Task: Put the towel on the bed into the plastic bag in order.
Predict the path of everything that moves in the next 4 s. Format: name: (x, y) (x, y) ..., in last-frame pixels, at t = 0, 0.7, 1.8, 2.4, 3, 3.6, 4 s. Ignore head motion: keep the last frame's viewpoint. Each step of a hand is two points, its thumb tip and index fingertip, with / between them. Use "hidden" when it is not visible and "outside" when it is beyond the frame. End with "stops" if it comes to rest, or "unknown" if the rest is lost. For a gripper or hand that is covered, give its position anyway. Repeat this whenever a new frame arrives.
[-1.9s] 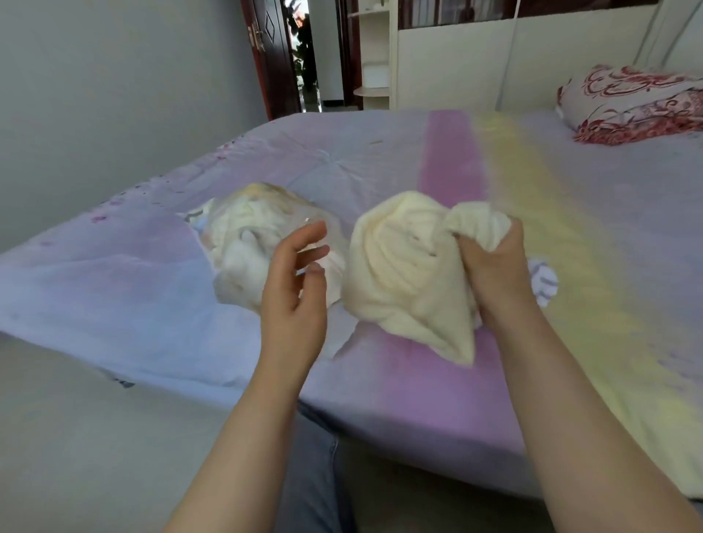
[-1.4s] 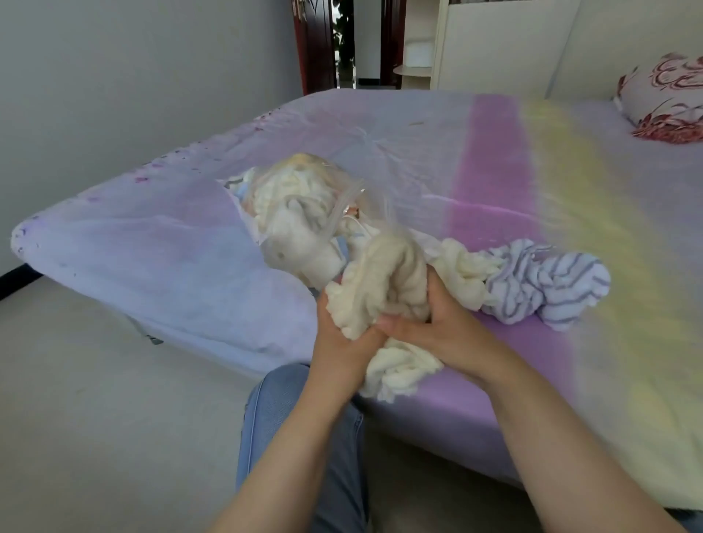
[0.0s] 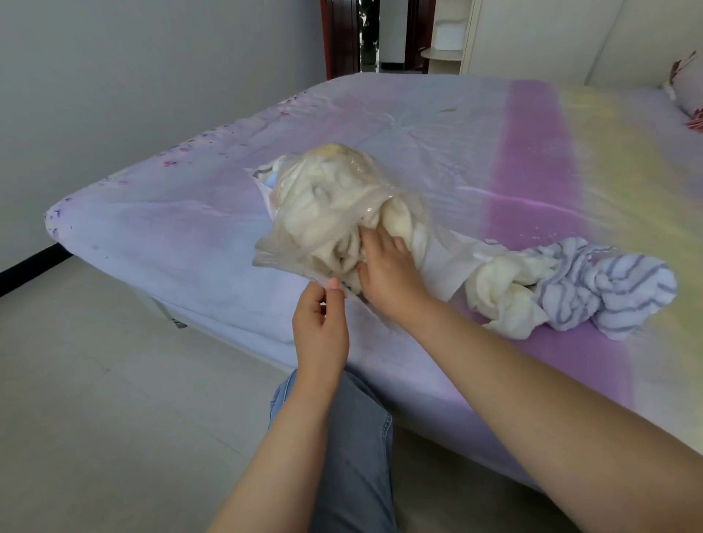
large cream towel: (349, 240) (316, 212) (344, 257) stops
small off-white towel: (507, 289) (507, 289) (497, 307) (435, 338) (378, 215) (379, 200) (354, 181)
clear plastic zip bag: (346, 220) (332, 212) (374, 239) (374, 239) (350, 232) (350, 226) (364, 233)
left hand: (331, 282)/(333, 313) (313, 296)/(330, 315) (512, 354)/(483, 299) (440, 328)/(455, 304) (334, 306)/(337, 320) (352, 286)/(351, 301) (363, 301)/(371, 301)
right hand: (355, 257)/(356, 222) (327, 259)/(322, 245) (519, 298)/(521, 286) (447, 355)/(441, 336) (367, 249)/(367, 214) (374, 245)/(369, 204) (496, 268)/(484, 248)

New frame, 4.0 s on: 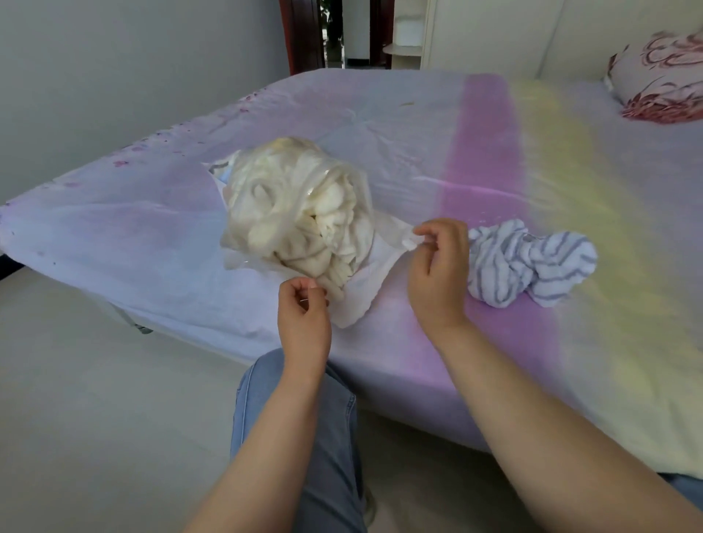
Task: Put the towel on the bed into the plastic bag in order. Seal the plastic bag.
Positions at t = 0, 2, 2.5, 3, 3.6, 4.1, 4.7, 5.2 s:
purple striped towel: (527, 264) (263, 218) (238, 205) (230, 199) (235, 221) (234, 233) stops
clear plastic zip bag: (305, 220) (290, 217) (263, 201) (259, 202) (271, 208) (275, 209) (270, 215) (269, 203)
left hand: (310, 286)/(316, 286) (273, 276)/(296, 297) (244, 274)/(242, 306) (219, 270)/(236, 294) (256, 276)/(276, 283) (262, 275)/(283, 290) (304, 263)/(309, 275) (289, 250)/(287, 248)
right hand: (429, 247)/(417, 229) (275, 240)/(289, 200) (249, 236)/(261, 212) (254, 244)/(267, 217) (276, 239)/(272, 244) (283, 260)/(279, 250) (297, 198)/(287, 170) (288, 239)/(274, 240)

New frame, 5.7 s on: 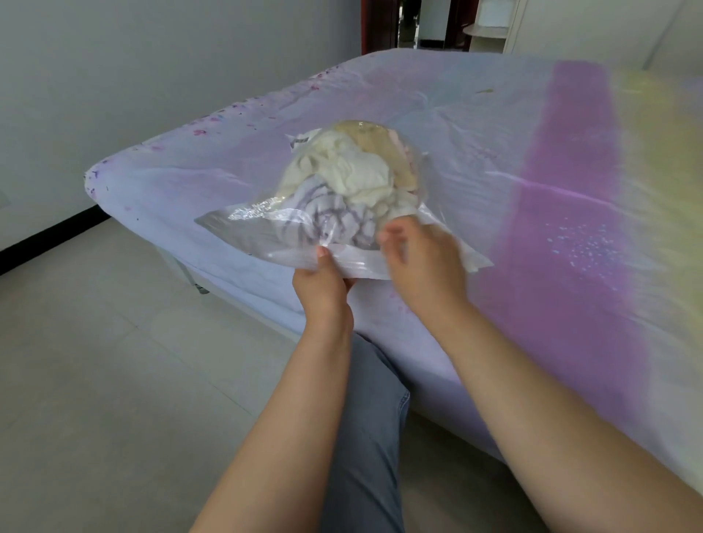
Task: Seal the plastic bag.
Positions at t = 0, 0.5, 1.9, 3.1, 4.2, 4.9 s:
clear plastic zip bag: (346, 198) (341, 204) (336, 208) stops
left hand: (322, 250)/(332, 247) (306, 256)/(312, 248) (415, 291)/(408, 315) (346, 276)/(323, 267) (337, 274)/(357, 290) (295, 266)/(262, 270)
right hand: (385, 237)/(390, 228) (439, 272)/(444, 289) (415, 293)/(420, 302) (355, 283)/(350, 268) (365, 284)/(346, 276) (386, 296)/(372, 291)

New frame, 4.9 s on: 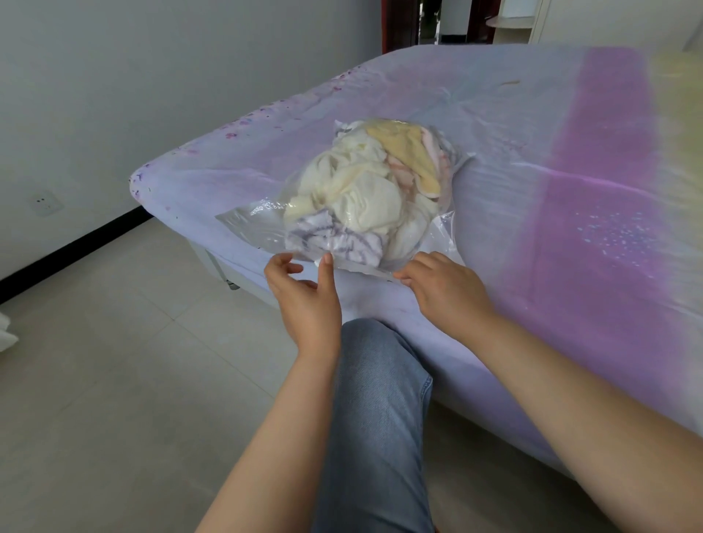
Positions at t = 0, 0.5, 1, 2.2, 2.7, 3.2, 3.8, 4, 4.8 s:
clear plastic zip bag: (362, 198) (362, 195) (362, 197) (367, 200) (364, 197) (364, 200) (365, 199) (365, 200) (379, 191)
left hand: (326, 253)/(297, 256) (324, 254)/(345, 267) (328, 260)/(336, 262) (330, 262)/(322, 263) (320, 264)/(300, 258) (349, 264)/(350, 277) (325, 256)/(335, 278) (300, 252)/(299, 272) (286, 241)/(284, 259)
right hand: (412, 282)/(399, 277) (354, 266)/(346, 245) (356, 277)/(352, 275) (358, 267)/(352, 262) (349, 263)/(329, 244) (361, 278)/(358, 282) (363, 273)/(362, 275) (367, 275)/(364, 276) (402, 258)/(398, 260)

